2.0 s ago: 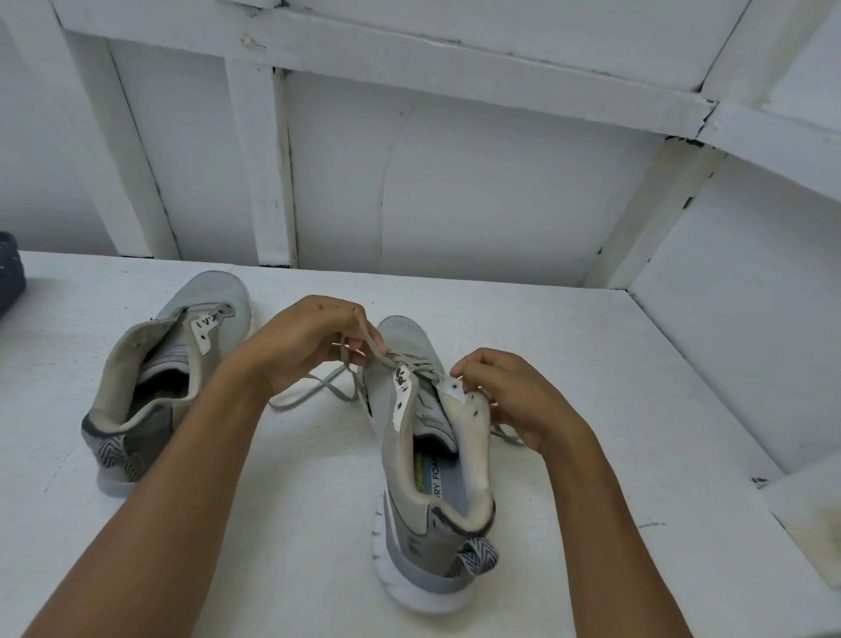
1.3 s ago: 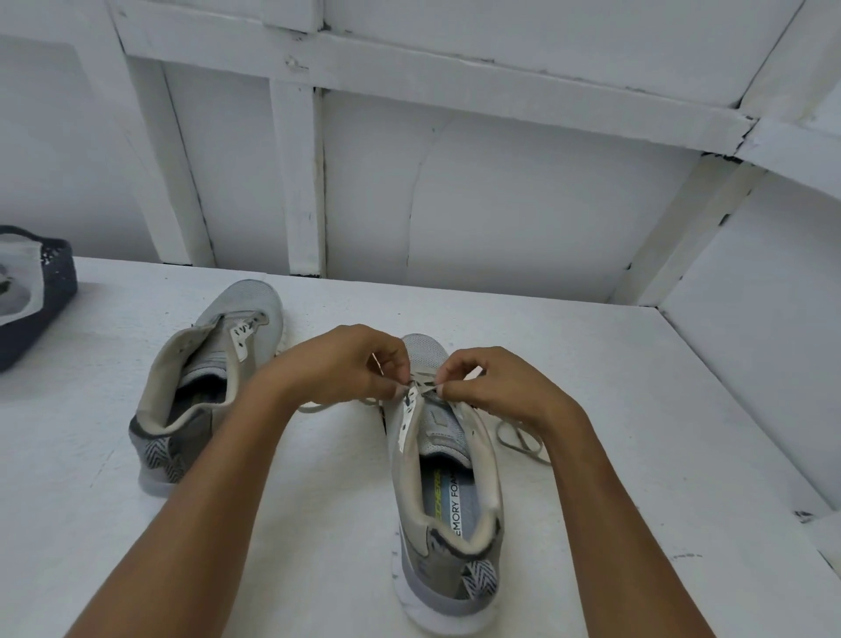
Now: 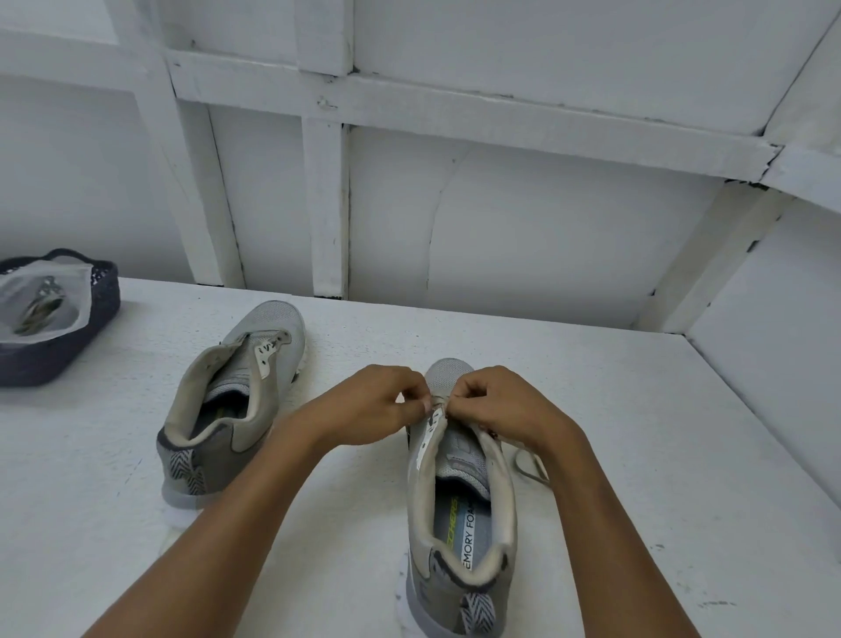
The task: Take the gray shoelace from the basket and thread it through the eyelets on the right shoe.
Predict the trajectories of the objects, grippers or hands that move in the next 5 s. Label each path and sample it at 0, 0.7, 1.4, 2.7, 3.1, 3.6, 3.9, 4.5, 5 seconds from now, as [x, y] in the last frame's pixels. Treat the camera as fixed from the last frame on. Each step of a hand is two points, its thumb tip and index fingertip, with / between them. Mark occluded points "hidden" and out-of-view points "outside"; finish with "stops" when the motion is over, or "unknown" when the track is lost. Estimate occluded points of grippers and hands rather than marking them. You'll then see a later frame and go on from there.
gray shoelace: [438, 403] [458, 408] [438, 407] [481, 425] [487, 426] [491, 430] [481, 419] [467, 413] [469, 415]
left hand: [431, 399]/[427, 412] [429, 404]/[420, 417] [370, 392]/[370, 395] [481, 415]/[480, 416] [481, 416]/[475, 420] [487, 424]/[487, 421] [444, 395]/[463, 391] [409, 330]/[416, 328] [441, 403]/[429, 411]
right hand: [445, 406]/[453, 417] [479, 404]/[487, 404] [460, 415]/[484, 427] [502, 434]/[506, 444] [500, 430]/[502, 442] [498, 432]/[495, 434] [549, 401]/[555, 403] [572, 395]/[583, 413] [502, 439]/[509, 447]

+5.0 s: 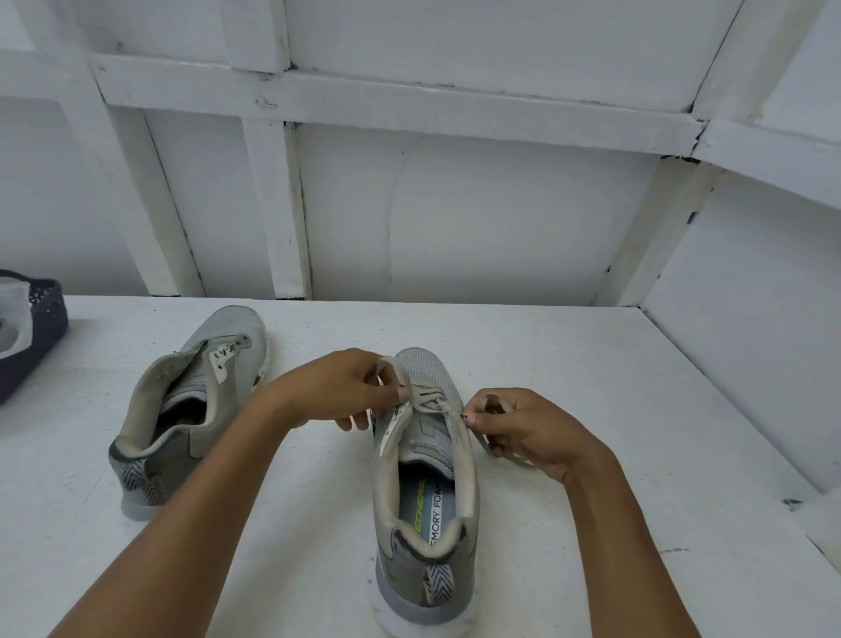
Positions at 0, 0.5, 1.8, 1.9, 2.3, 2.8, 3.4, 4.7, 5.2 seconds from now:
gray shoelace: [431, 400] [436, 400] [461, 412] [461, 417] stops
left hand: [403, 391]/[393, 401] [392, 396]/[391, 400] [440, 404]/[446, 404] [443, 407]/[445, 406] [440, 408]/[443, 406] [435, 405]/[440, 407] [443, 405]/[429, 409] [434, 416]/[433, 409] [424, 409]/[443, 409]
right hand: [464, 420]/[470, 427] [525, 363]/[526, 373] [463, 403]/[467, 410] [456, 410]/[457, 422] [467, 430]/[455, 419] [470, 411]/[462, 410] [490, 416]/[477, 428] [458, 421]/[456, 418] [470, 413]/[462, 407]

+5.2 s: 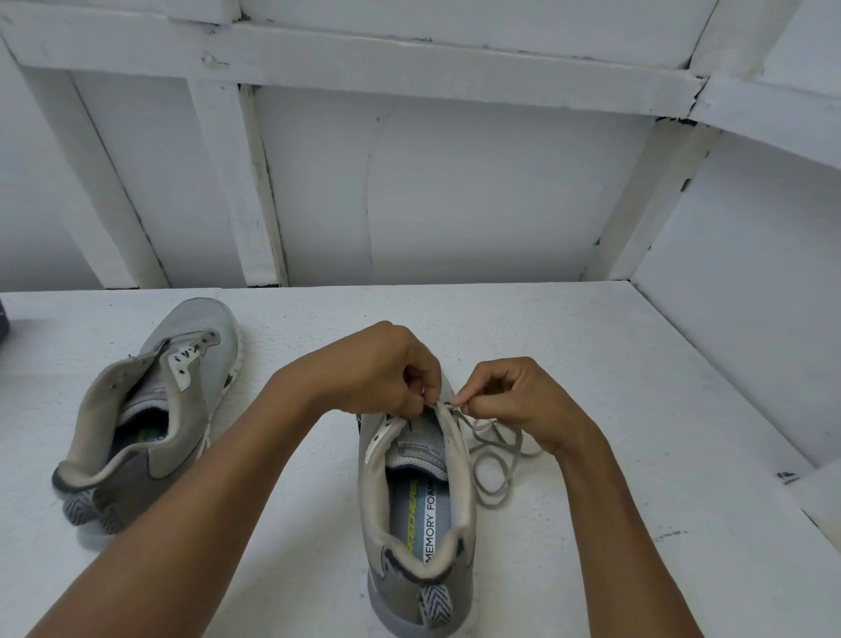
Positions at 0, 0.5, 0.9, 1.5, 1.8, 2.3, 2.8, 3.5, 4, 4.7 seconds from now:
gray shoelace: [456, 413] [451, 404] [447, 406] [455, 403] [454, 405] [436, 405] [425, 393] [454, 384] [456, 403] [475, 407]
left hand: [413, 405]/[434, 404] [412, 401]/[429, 391] [420, 382]/[434, 388] [433, 397]/[424, 402] [432, 399]/[423, 405] [406, 390]/[422, 386] [389, 354]/[412, 354] [519, 316]/[505, 349] [474, 322]/[463, 308] [498, 307]/[489, 331]
right hand: [463, 406]/[454, 401] [441, 381]/[455, 423] [438, 404]/[446, 421] [469, 401]/[476, 402] [472, 406]/[476, 407] [457, 405]/[464, 412] [432, 395]/[445, 410] [524, 277]/[513, 320] [528, 261]/[553, 310] [496, 295]/[518, 337]

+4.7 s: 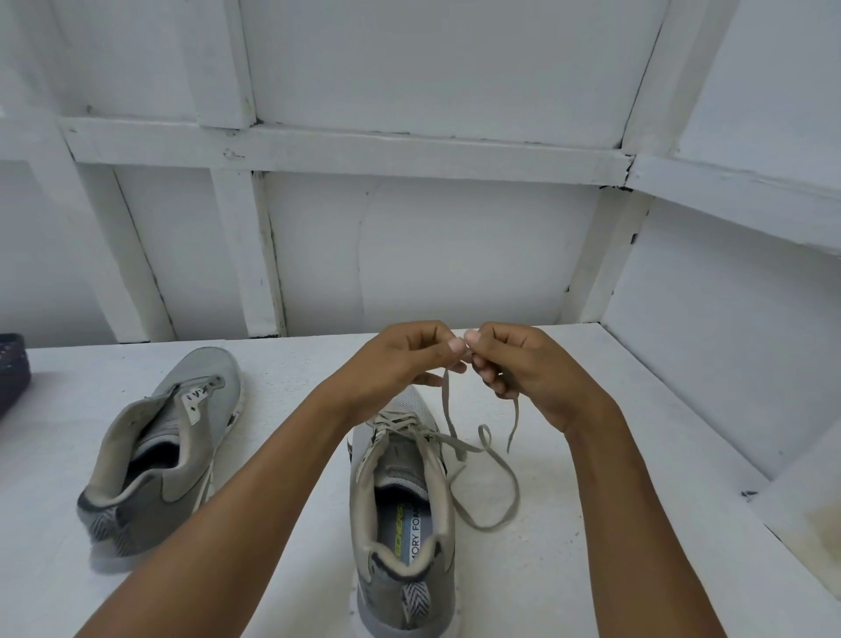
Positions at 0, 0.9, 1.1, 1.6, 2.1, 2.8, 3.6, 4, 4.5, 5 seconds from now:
gray shoelace: [449, 428] [423, 426] [426, 427] [411, 426] [380, 424] [380, 419] [392, 421] stops
left hand: [464, 341]/[459, 362] [393, 370]/[374, 385] [408, 412]/[364, 433] [360, 430]/[365, 445] [365, 431]/[364, 444] [375, 423]/[365, 445] [351, 428]/[353, 431] [336, 367]/[327, 370] [341, 383]/[339, 388] [359, 421]/[354, 432]
right hand: [463, 331]/[482, 365] [454, 340]/[467, 357] [425, 373]/[445, 385] [417, 410]/[413, 407] [395, 431]/[393, 437] [381, 431]/[387, 440] [407, 427]/[431, 431] [411, 422]/[435, 437] [410, 426]/[437, 462] [408, 429]/[427, 451]

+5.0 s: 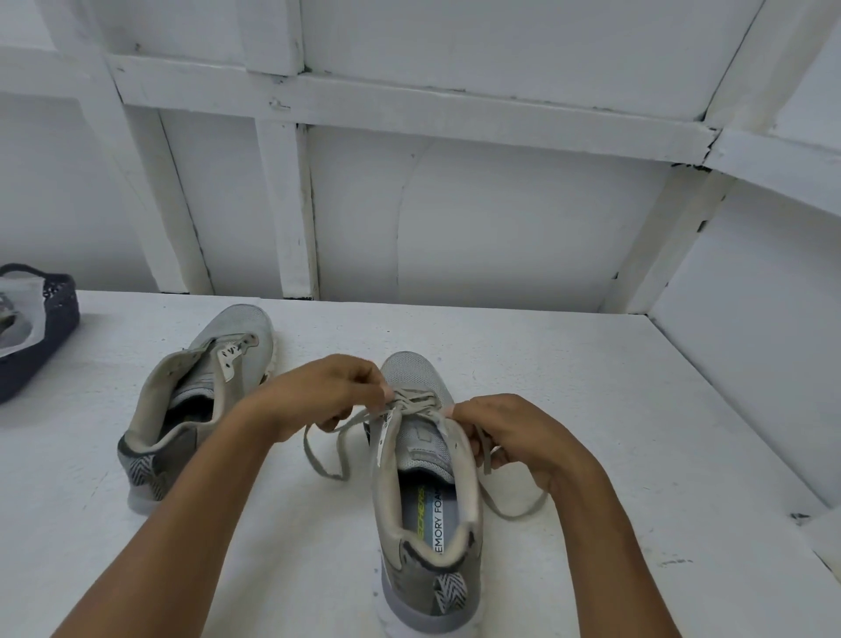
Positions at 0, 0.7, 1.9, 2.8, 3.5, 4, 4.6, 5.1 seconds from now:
gray shoelace: [418, 403] [401, 400] [403, 399] [419, 399] [431, 407] [452, 413] [453, 412] [459, 417]
left hand: [390, 395]/[384, 406] [387, 402]/[389, 403] [388, 412]/[375, 418] [352, 405]/[335, 409] [430, 385]/[434, 387] [454, 408]/[456, 409] [452, 405]/[453, 411] [451, 414]/[454, 418]
right hand: [440, 409]/[457, 433] [408, 415]/[406, 407] [413, 401]/[431, 412] [443, 408]/[462, 421] [467, 419]/[466, 430] [472, 421]/[467, 429] [472, 421]/[464, 431] [463, 416]/[459, 431]

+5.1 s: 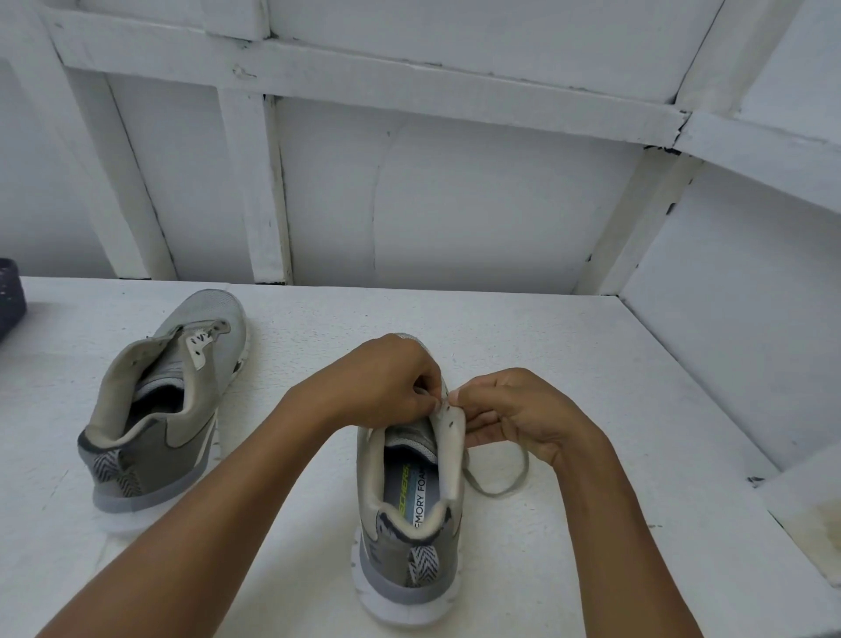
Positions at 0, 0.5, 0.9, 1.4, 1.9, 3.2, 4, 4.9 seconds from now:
gray shoelace: [442, 399] [441, 401] [445, 395] [427, 388] [431, 393] [443, 402] [444, 405] [449, 405]
left hand: [433, 396]/[436, 399] [417, 389]/[431, 389] [395, 367]/[426, 362] [362, 309]/[378, 310] [412, 333]/[385, 363] [419, 368]/[415, 391] [411, 393]/[429, 393] [399, 390]/[401, 386]
right hand: [446, 397]/[442, 413] [442, 399]/[444, 408] [464, 386]/[467, 397] [480, 373]/[485, 396] [508, 347]/[519, 367] [444, 398]/[452, 418] [443, 407]/[446, 407] [457, 407]/[458, 414]

